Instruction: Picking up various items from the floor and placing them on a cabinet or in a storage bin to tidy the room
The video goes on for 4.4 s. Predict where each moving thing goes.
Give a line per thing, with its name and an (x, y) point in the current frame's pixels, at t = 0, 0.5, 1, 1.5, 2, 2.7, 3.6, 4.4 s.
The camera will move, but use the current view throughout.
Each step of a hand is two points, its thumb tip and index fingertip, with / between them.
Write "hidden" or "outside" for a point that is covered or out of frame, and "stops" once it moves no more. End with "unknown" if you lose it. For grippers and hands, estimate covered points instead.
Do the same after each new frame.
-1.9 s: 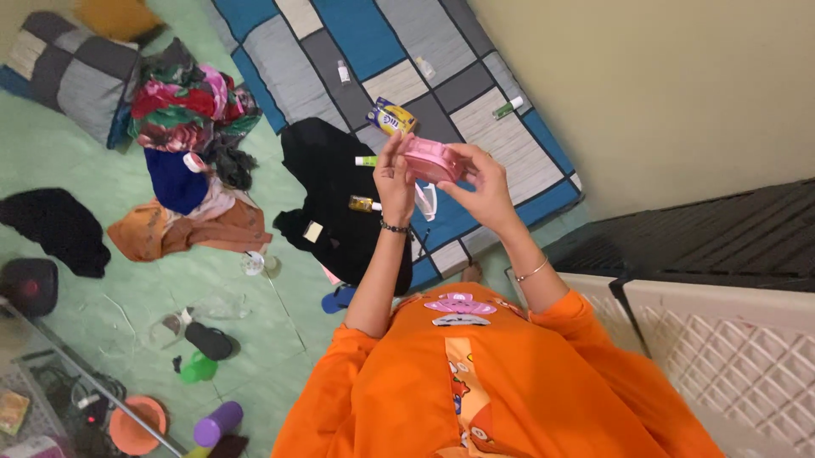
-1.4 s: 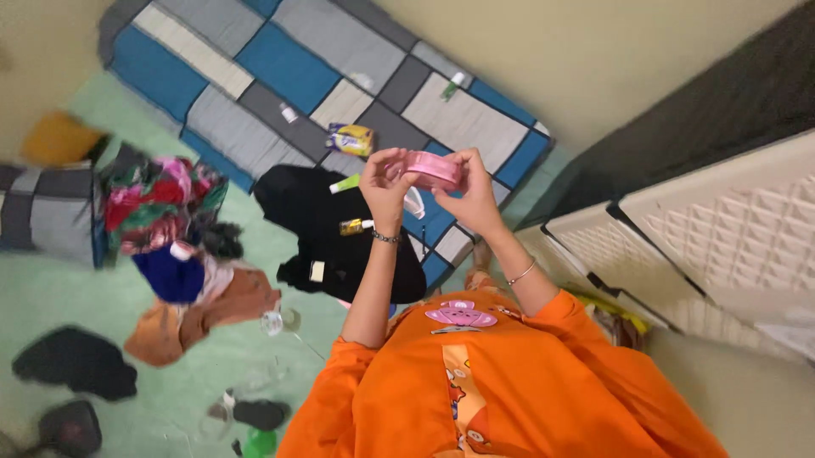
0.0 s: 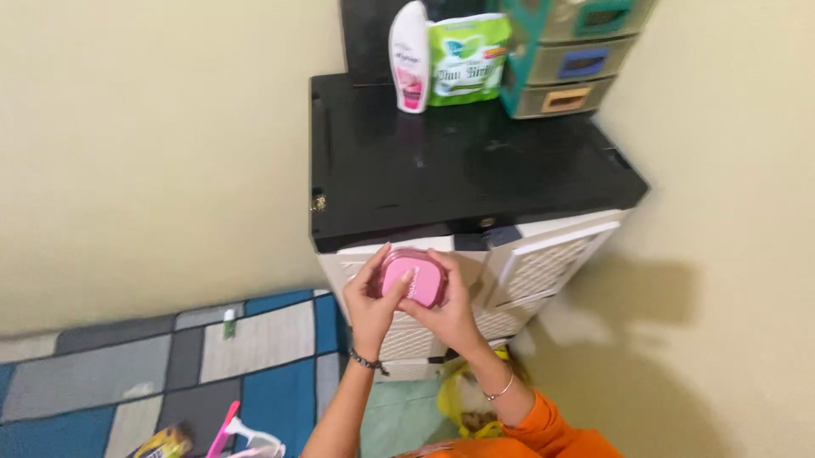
pink cosmetic compact case: (411, 277) (525, 212) (551, 149) (588, 49) outside outside outside outside
left hand: (409, 276)/(391, 246) (524, 200)/(507, 182) (551, 132)/(537, 119) (590, 84)/(574, 14) (619, 2)/outside outside outside outside
right hand: (399, 304)/(426, 252) (504, 254)/(563, 190) (528, 179)/(594, 128) (563, 85)/(625, 40) (601, 3)/outside outside outside outside

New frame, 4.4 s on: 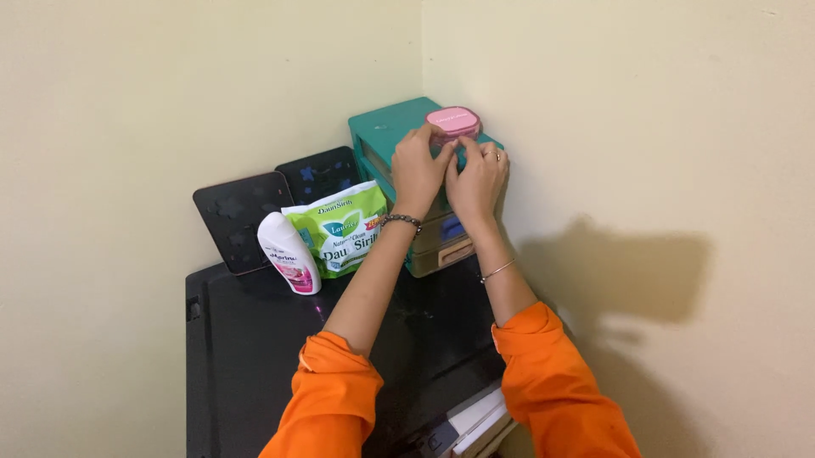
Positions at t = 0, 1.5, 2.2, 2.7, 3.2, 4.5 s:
left hand: (454, 141)/(439, 135) outside outside outside outside outside
right hand: (454, 155)/(461, 139) outside outside outside outside outside

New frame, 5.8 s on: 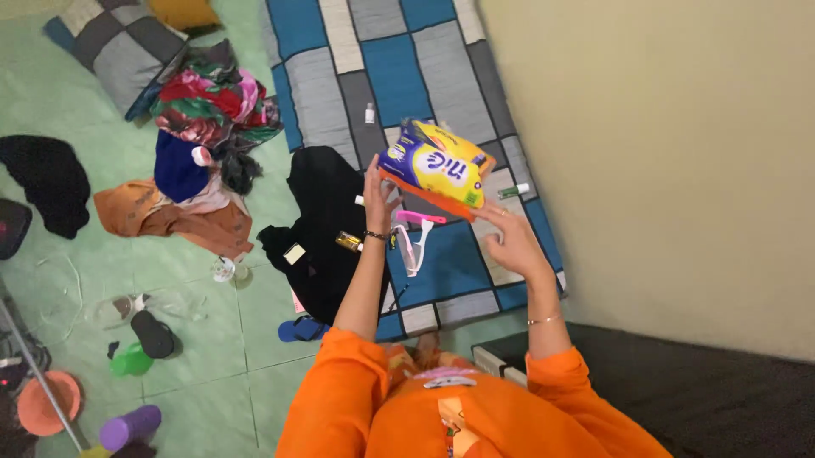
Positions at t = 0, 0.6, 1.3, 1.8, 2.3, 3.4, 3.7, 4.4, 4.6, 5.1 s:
yellow and blue tissue pack: (436, 168) (446, 191) (485, 251) (586, 405) outside hidden hidden hidden hidden hidden
left hand: (376, 170)/(378, 156) (378, 204)/(380, 192) (404, 236)/(416, 215) (483, 309)/(510, 291) outside unknown
right hand: (493, 238)/(473, 212) (512, 218)/(503, 191) (531, 292)/(538, 260) outside outside unknown

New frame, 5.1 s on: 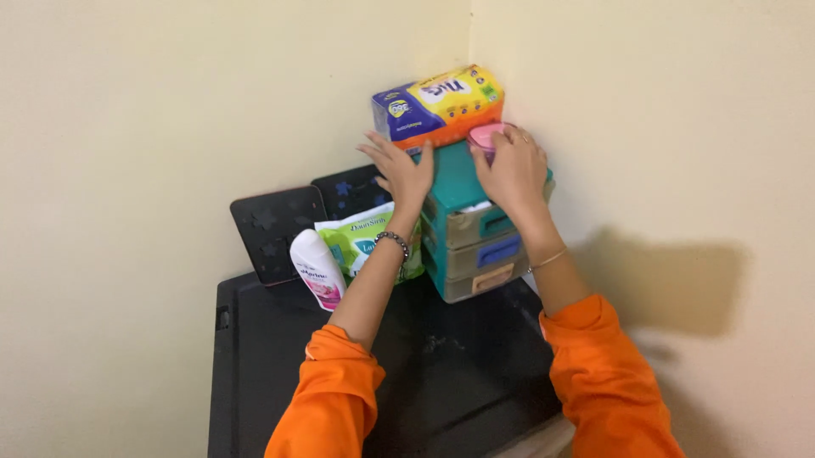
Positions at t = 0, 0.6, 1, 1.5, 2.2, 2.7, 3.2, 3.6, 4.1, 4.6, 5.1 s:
pink cosmetic compact case: (489, 139) (507, 152) (507, 152) hidden hidden hidden hidden hidden hidden hidden hidden
left hand: (430, 141)/(365, 132) (464, 235)/(452, 201) (450, 440)/(446, 402) outside outside outside outside outside outside outside outside
right hand: (477, 153)/(496, 137) (473, 239)/(473, 213) (455, 418)/(453, 394) outside outside outside outside outside outside outside outside

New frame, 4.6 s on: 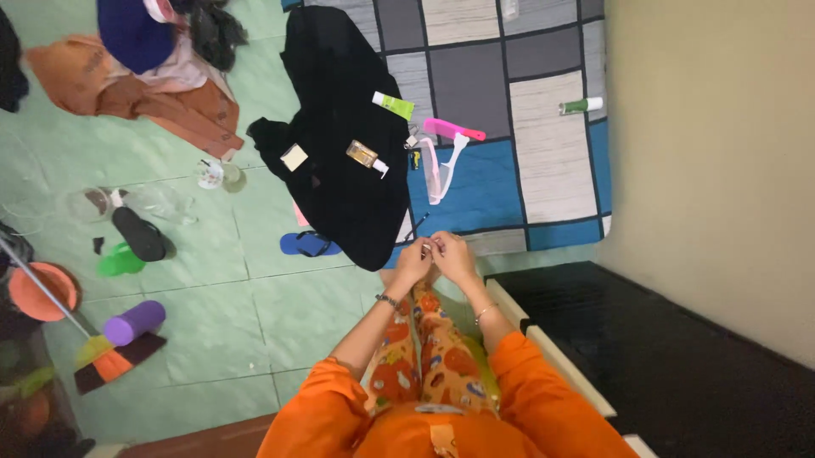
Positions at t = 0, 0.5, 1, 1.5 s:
left hand: (431, 248)/(431, 243) (425, 186)/(421, 181) (417, 178)/(404, 172) (405, 178)/(400, 175)
right hand: (432, 241)/(433, 238) (436, 193)/(436, 190) (429, 181)/(428, 178) (421, 181)/(420, 176)

